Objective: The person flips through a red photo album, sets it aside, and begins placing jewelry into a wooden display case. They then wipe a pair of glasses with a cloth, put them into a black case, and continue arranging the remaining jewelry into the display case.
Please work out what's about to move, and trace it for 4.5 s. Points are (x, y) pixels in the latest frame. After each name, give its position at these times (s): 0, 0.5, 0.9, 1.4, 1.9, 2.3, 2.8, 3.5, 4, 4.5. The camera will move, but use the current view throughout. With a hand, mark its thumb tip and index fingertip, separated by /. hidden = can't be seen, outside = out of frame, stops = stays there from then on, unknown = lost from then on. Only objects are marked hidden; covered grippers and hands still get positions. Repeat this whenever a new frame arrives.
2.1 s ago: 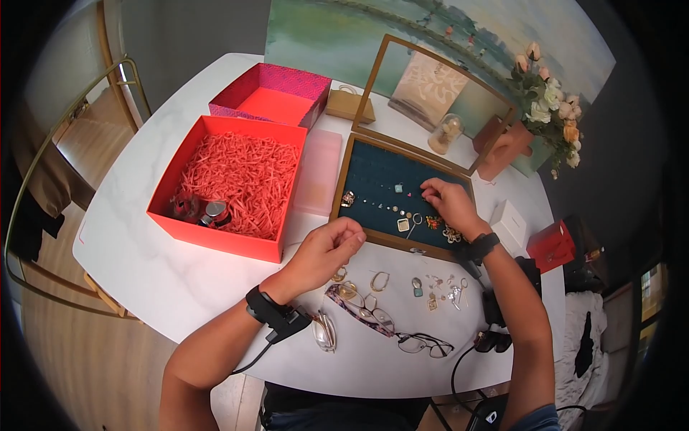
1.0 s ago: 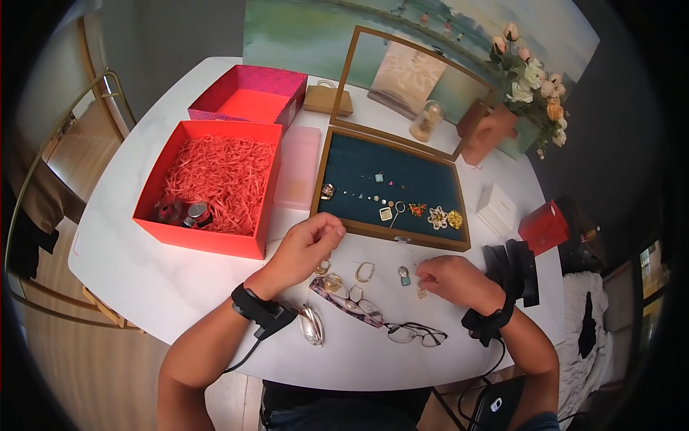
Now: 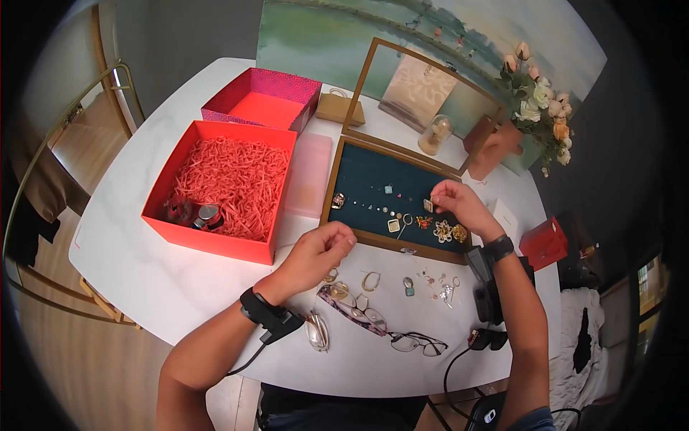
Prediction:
right hand: (434, 198)/(433, 199) (422, 199)/(421, 199) (418, 202)/(417, 201) (418, 202)/(415, 194) (429, 275)/(427, 268) (425, 275)/(424, 272) (423, 278)/(422, 274) (424, 279)/(422, 274) (424, 278)/(423, 274) (433, 253)/(438, 252)

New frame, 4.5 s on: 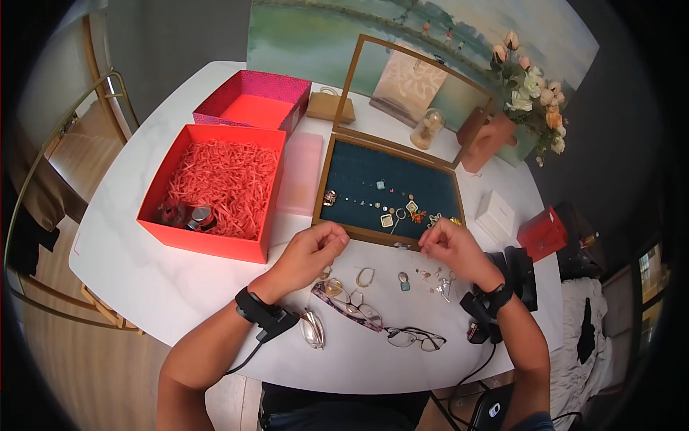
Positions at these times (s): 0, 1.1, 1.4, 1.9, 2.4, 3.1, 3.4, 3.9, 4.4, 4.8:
small round stud earring: (421, 250) (411, 196) stops
tiny stud earring: (417, 270) (417, 270) (417, 270) (417, 270) (417, 270) (429, 237) (434, 206) (427, 200) stops
right hand: (426, 247)/(431, 246) (425, 197)/(420, 190) (424, 195)/(416, 186) (423, 195)/(419, 186) (427, 265)/(423, 257) (433, 242)/(439, 239) (436, 206)/(435, 208) (428, 200)/(432, 201) stops

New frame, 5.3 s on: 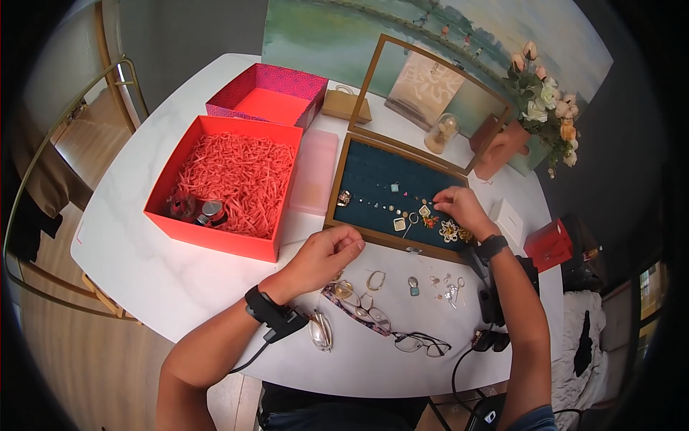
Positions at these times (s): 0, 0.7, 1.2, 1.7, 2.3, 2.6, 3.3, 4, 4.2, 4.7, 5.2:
small pinkish stud earring: (436, 280) (436, 280) (436, 280) (436, 281) (439, 273) (442, 262) (442, 193) (438, 199) (439, 200) stops
right hand: (438, 206)/(438, 202) (439, 208)/(438, 202) (445, 242)/(444, 236) (442, 284)/(440, 279) (443, 282)/(442, 275) (445, 274)/(443, 264) (447, 206)/(443, 197) (446, 210)/(440, 202) (446, 211)/(441, 204) (446, 209)/(446, 206) (445, 204)/(447, 204)

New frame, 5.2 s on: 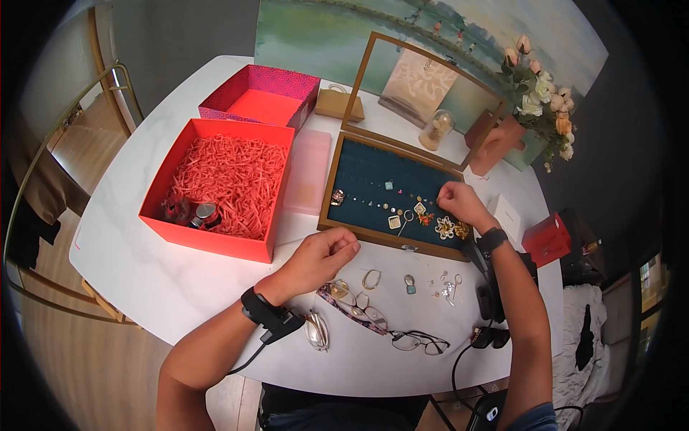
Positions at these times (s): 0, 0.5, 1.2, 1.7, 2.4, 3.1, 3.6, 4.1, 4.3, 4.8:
small gold stud earring: hidden hidden hidden (427, 266) (446, 225) (437, 204) stops
right hand: (441, 201)/(442, 201) (442, 206)/(441, 203) (442, 253)/(440, 247) (433, 270)/(431, 265) (450, 230)/(451, 229) (445, 206)/(445, 204) (447, 253)/(446, 248) (436, 285)/(435, 280) (435, 285)/(435, 280) (447, 266)/(446, 263)

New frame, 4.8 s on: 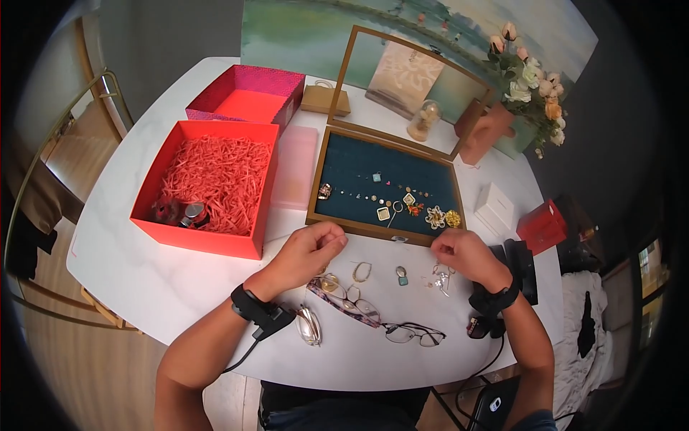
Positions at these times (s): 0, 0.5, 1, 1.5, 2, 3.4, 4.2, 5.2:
tiny silver stud earring: hidden hidden hidden hidden (417, 271) (449, 219) (438, 196) (437, 197)
right hand: (438, 256)/(438, 253) (438, 265)/(435, 261) (446, 263)/(445, 259) (469, 270)/(466, 263) (428, 280)/(425, 275) (450, 217)/(452, 217) (441, 198)/(442, 197) (434, 293)/(433, 286)

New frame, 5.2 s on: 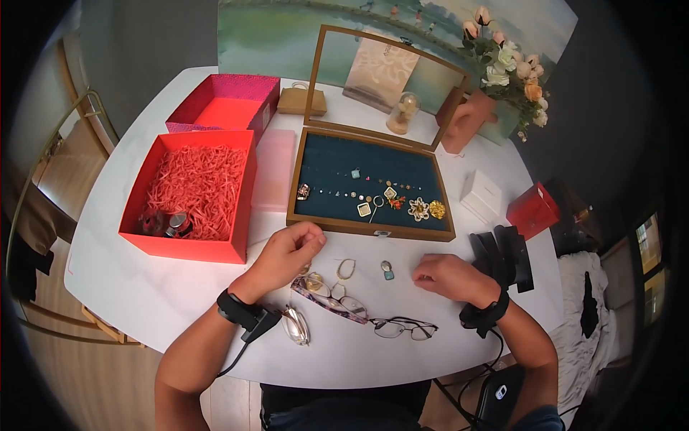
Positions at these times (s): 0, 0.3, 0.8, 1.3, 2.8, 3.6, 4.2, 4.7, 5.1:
small pearl stud earring: (415, 279) (427, 221) (426, 182) (424, 186) hidden hidden hidden (425, 189) (425, 189)
silver dangling earring: (429, 273) (429, 273) (429, 273) (429, 273) (400, 189) (324, 173) stops
right hand: (422, 285)/(420, 278) (433, 230)/(431, 226) (432, 189)/(426, 179) (433, 190)/(422, 180) (404, 186)/(400, 186) (330, 168)/(326, 165) (338, 163)/(334, 158) (424, 260)/(418, 251) (426, 270)/(425, 266)

